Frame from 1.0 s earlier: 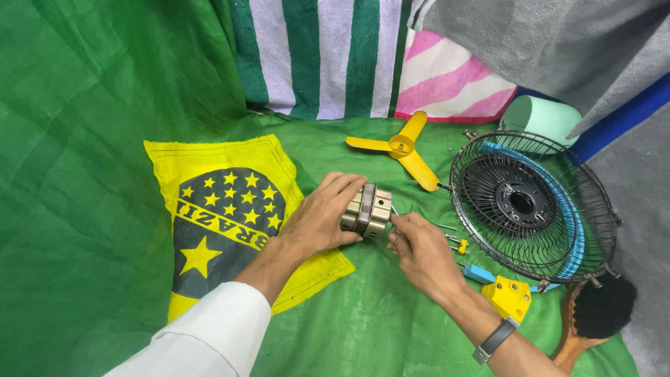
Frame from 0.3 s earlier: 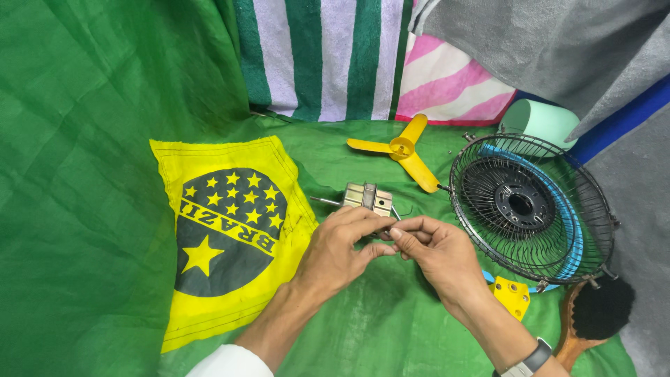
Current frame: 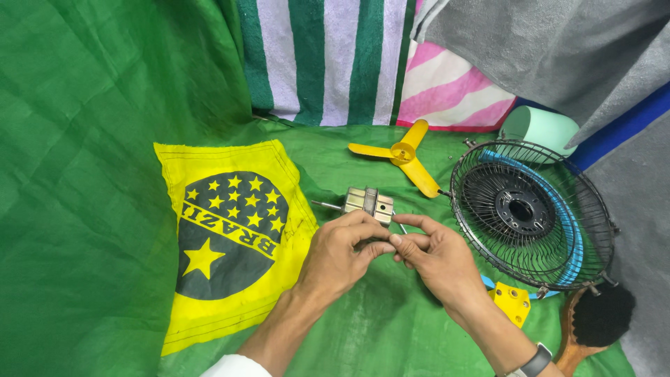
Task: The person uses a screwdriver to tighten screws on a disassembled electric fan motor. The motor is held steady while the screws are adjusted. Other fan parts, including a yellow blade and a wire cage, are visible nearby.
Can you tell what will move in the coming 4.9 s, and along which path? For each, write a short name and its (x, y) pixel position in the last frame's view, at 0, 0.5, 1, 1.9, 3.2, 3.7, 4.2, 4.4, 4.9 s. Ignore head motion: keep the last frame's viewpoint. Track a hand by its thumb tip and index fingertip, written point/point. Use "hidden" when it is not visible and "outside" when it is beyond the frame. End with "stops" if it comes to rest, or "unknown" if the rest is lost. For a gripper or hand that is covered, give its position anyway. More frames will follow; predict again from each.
left hand: (389, 247)/(389, 233) (381, 233)/(373, 227) (382, 224)/(373, 229) (379, 220)/(371, 233) (377, 224)/(369, 237) stops
right hand: (394, 240)/(392, 222) (391, 235)/(385, 235) (394, 235)/(384, 235) (392, 228)/(377, 242) stops

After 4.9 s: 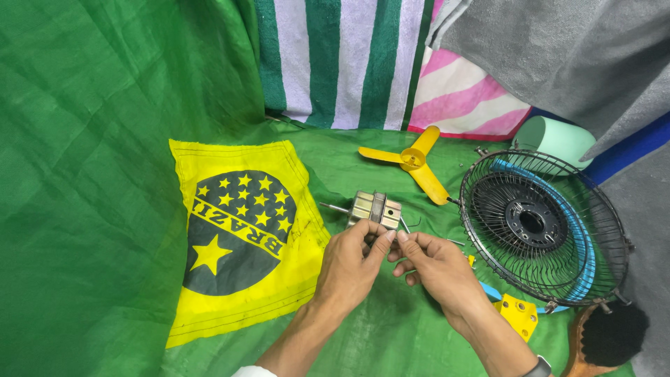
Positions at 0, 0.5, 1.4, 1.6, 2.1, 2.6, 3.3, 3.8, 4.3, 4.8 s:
right hand: (402, 239)/(389, 252) (400, 241)/(392, 249) (406, 244)/(399, 243) (411, 236)/(399, 238) (409, 238)/(397, 246) (406, 241)/(396, 247) (409, 239)/(394, 250) (409, 238)/(396, 252) (405, 244)/(397, 248) (403, 245)/(396, 246)

